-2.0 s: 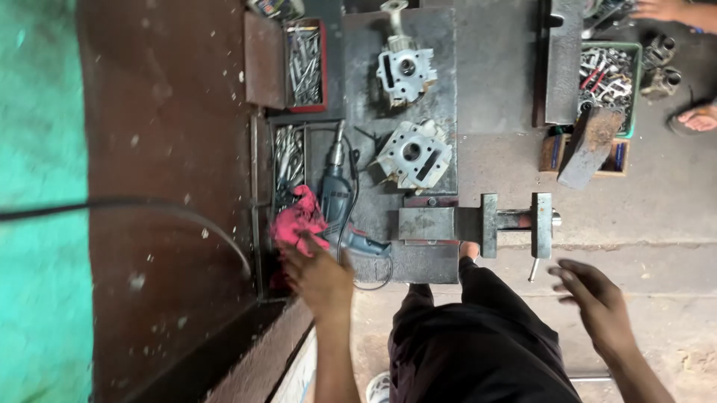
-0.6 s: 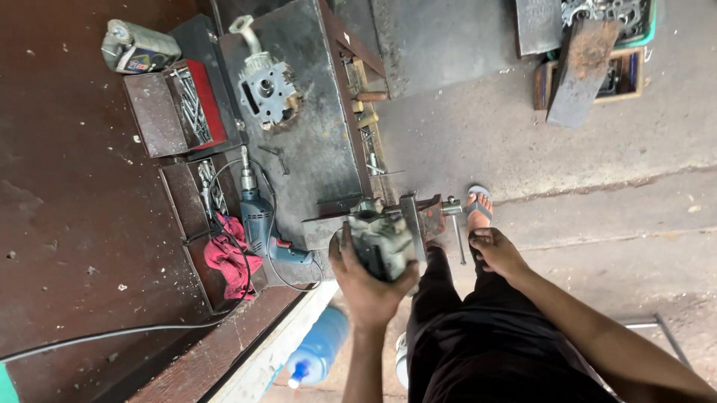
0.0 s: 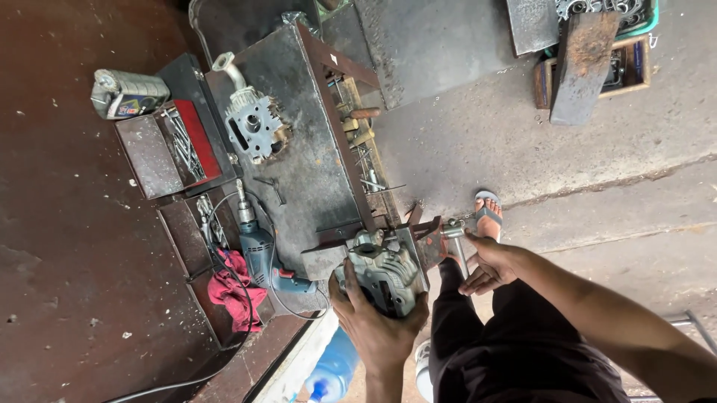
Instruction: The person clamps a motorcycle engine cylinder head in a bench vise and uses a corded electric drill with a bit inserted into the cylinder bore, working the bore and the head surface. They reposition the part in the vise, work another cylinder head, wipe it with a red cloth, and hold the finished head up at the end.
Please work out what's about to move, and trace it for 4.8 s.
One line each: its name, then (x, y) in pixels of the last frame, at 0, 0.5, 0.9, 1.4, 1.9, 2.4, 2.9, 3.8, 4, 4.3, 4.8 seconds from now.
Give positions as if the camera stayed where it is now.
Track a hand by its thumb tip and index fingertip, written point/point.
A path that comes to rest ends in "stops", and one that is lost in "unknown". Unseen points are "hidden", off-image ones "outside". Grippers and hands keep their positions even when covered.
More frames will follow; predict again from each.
silver cylinder head: (383, 273) (367, 268) (373, 266) (377, 274) (359, 275) (368, 274) (363, 270) (368, 266) (365, 271) (368, 268) (355, 260)
steel bench vise handle: (462, 257) (441, 268) (437, 191) (460, 224) (453, 245) (444, 272) (440, 184) (408, 218) (419, 220) (431, 212) (426, 203)
left hand: (420, 296)/(343, 262) (416, 286)/(336, 256) (423, 285)/(340, 252) (431, 287)/(341, 256) (420, 280)/(337, 261) (428, 273)/(348, 256) (426, 271)/(343, 251) (436, 274)/(352, 250) (430, 271)/(346, 255) (432, 274)/(351, 254) (422, 271)/(345, 250)
right hand: (469, 230)/(469, 263) (476, 293)/(461, 272) (470, 142)/(454, 160) (477, 160)/(467, 182) (465, 216)/(449, 228) (465, 262)/(467, 250) (438, 164)/(436, 152) (425, 193)/(418, 189) (423, 182)/(411, 182) (429, 186)/(441, 173) (430, 174)/(439, 172)

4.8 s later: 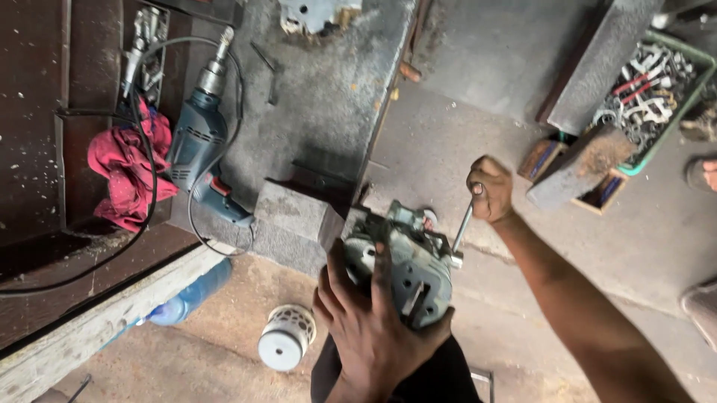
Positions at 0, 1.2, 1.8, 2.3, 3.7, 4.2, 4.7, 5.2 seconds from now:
silver cylinder head: (398, 266) (370, 295) stops
blue corded electric drill: (197, 141) (210, 138) (183, 309) (212, 399) hidden (330, 269) (264, 335) (308, 293)
left hand: (447, 306)/(378, 241) (244, 145)/(195, 120) (219, 301)/(161, 275) outside/(180, 372) outside unknown

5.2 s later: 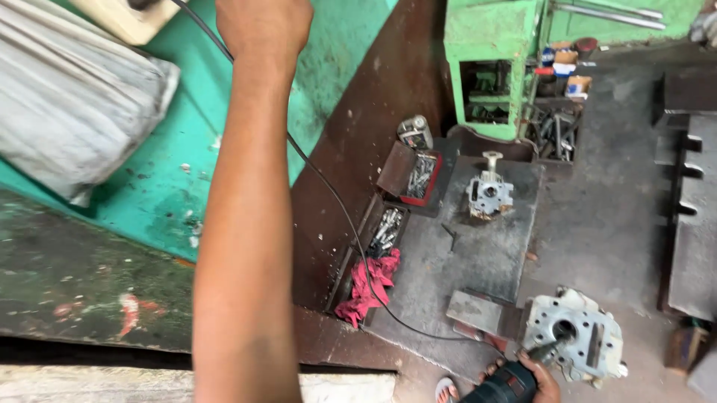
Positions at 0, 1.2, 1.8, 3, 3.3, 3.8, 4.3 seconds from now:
blue corded electric drill: (504, 386) outside outside outside outside outside outside
left hand: outside/(274, 0) outside outside/(497, 400) outside outside/(498, 401) outside outside
right hand: (522, 353)/(501, 357) (533, 373)/(522, 378) (540, 371)/(522, 375) (539, 375)/(518, 382) stops

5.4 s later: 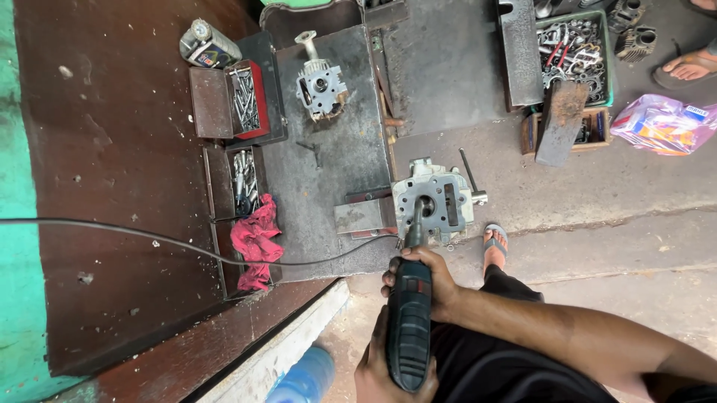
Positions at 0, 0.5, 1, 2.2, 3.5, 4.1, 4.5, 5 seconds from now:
blue corded electric drill: (410, 319) (422, 308) (368, 247) (405, 325) (398, 327) (366, 250) (400, 275) (372, 204)
left hand: (429, 364)/(381, 308) (430, 344)/(394, 289) (372, 296)/(366, 231) (423, 370)/(380, 312) (419, 374)/(370, 314) (379, 273)/(375, 253) (424, 328)/(403, 253) (416, 197)/(392, 190)
right hand: (405, 252)/(398, 265) (424, 238)/(402, 257) (407, 201)/(355, 226) (407, 259)/(391, 277) (399, 259)/(381, 286) (414, 207)/(357, 229) (434, 218)/(385, 243) (430, 188)/(356, 204)

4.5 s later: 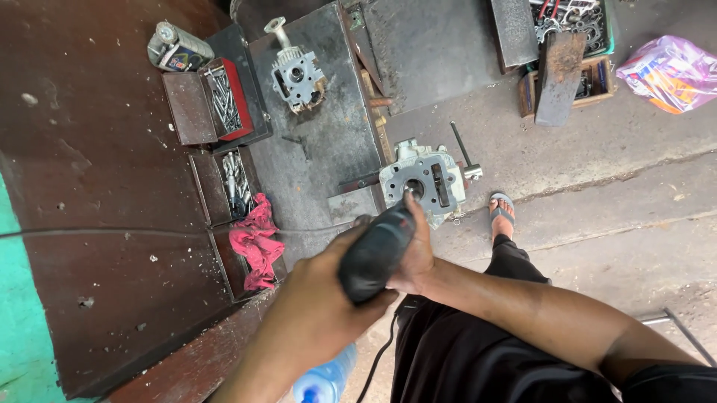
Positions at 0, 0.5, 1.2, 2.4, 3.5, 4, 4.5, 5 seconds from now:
blue corded electric drill: (378, 253) (342, 184) (401, 307) (401, 300) (412, 130) (330, 221) (404, 283) (415, 229)
left hand: (396, 302)/(373, 231) (369, 170)/(356, 167) (411, 360)/(400, 291) (406, 341)/(378, 286) (495, 218)/(498, 158) (331, 246)/(321, 211) (412, 320)/(385, 273) (462, 252)/(445, 218)
right hand: (414, 193)/(365, 223) (407, 163)/(335, 187) (403, 237)/(373, 268) (392, 234)/(376, 263) (465, 177)/(414, 206) (470, 141)/(462, 132) (443, 138)/(428, 144) (440, 139)/(425, 142)

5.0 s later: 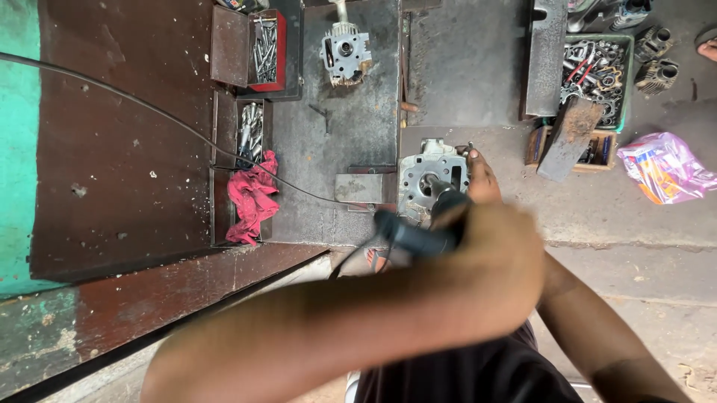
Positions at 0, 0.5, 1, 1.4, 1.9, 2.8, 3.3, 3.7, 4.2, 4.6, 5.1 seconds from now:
blue corded electric drill: (443, 224) (380, 127) (374, 255) (363, 246) (446, 149) (384, 317) (378, 297) (381, 272) (408, 295) (379, 268) (405, 288)
left hand: (482, 256)/(473, 221) (399, 125)/(380, 129) (380, 297)/(358, 249) (364, 285)/(355, 241) (488, 162)/(463, 158) (398, 361)/(371, 308) (384, 332)/(365, 291) (378, 296)/(381, 280) (411, 329)/(398, 292) (384, 299)/(367, 257) (402, 317)/(394, 280)
right hand: (471, 155)/(453, 156) (480, 152)/(464, 157) (473, 154)/(456, 153) (465, 157)/(454, 155) (468, 172)/(460, 181) (459, 164)/(470, 148) (392, 264)/(384, 261) (386, 237)/(394, 242) (419, 256)/(407, 247) (396, 234)/(396, 231) (419, 248)/(408, 244)

